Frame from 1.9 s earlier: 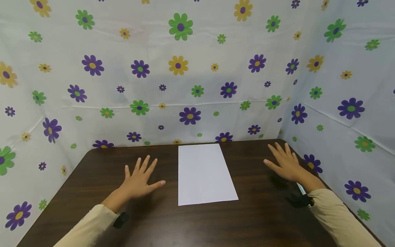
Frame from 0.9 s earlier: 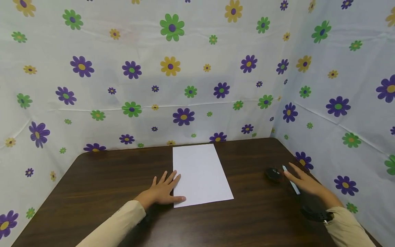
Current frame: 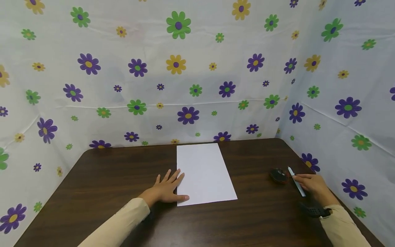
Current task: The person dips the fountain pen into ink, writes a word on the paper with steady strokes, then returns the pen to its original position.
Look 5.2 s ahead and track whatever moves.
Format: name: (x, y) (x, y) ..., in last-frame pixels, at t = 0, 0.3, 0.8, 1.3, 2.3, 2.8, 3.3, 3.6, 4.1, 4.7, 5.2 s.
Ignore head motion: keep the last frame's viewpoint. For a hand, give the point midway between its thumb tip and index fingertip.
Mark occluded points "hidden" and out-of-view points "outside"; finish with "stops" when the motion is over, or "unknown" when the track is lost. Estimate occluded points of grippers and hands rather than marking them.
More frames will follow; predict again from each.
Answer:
light blue fountain pen: (297, 182) (296, 182) (296, 182) (296, 181) (289, 174) (291, 167) (298, 167) (301, 168) (304, 170) (299, 171) (296, 170)
right hand: (298, 178) (298, 179) (296, 179) (296, 180) (290, 165) (293, 162) unknown

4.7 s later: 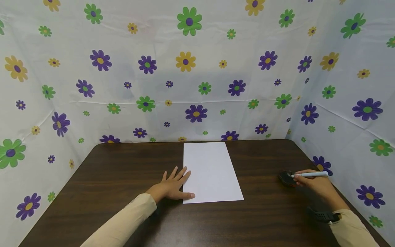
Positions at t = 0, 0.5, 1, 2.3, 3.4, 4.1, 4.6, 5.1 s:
light blue fountain pen: (310, 174) (307, 174) (304, 173) (305, 173) (303, 172) (292, 164) (248, 154) (221, 154)
right hand: (297, 177) (296, 180) (294, 179) (295, 181) (294, 179) (279, 167) (237, 159) (213, 159)

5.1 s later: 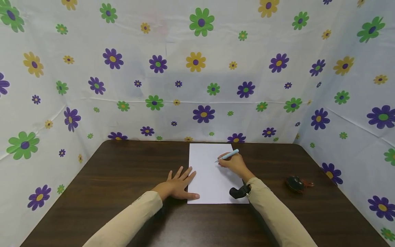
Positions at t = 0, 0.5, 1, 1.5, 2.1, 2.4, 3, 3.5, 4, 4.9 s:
light blue fountain pen: (228, 156) (219, 156) (217, 156) (217, 156) (221, 156) (225, 156) (230, 156) (229, 155) (224, 152) (222, 153)
right hand: (219, 161) (212, 161) (210, 163) (210, 163) (215, 163) (219, 162) (223, 163) (223, 162) (218, 157) (216, 158)

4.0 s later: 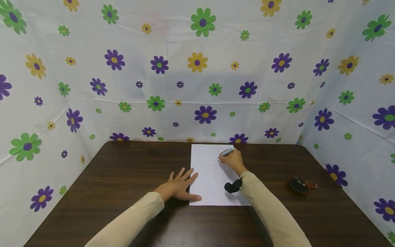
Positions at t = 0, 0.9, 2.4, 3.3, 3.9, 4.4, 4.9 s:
light blue fountain pen: (226, 153) (223, 154) (224, 160) (224, 160) (224, 164) (222, 167) (220, 169)
right hand: (220, 158) (218, 159) (218, 165) (218, 166) (217, 170) (215, 173) (213, 175)

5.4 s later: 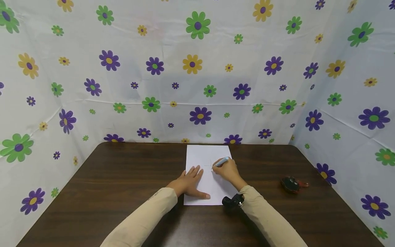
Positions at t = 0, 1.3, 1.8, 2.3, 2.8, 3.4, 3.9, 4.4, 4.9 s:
light blue fountain pen: (220, 163) (222, 162) (226, 164) (228, 167) (229, 167) (229, 167) (234, 163) (255, 160) (289, 169)
right hand: (213, 169) (216, 168) (220, 171) (223, 173) (224, 174) (224, 174) (225, 169) (244, 163) (277, 167)

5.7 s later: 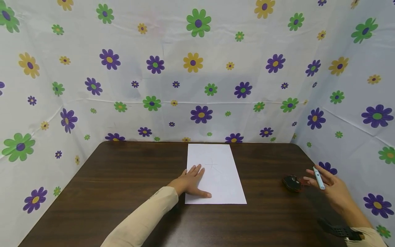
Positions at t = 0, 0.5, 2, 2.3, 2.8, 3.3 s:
light blue fountain pen: (319, 178) (318, 176) hidden (315, 193) stops
right hand: (315, 172) (324, 171) unknown

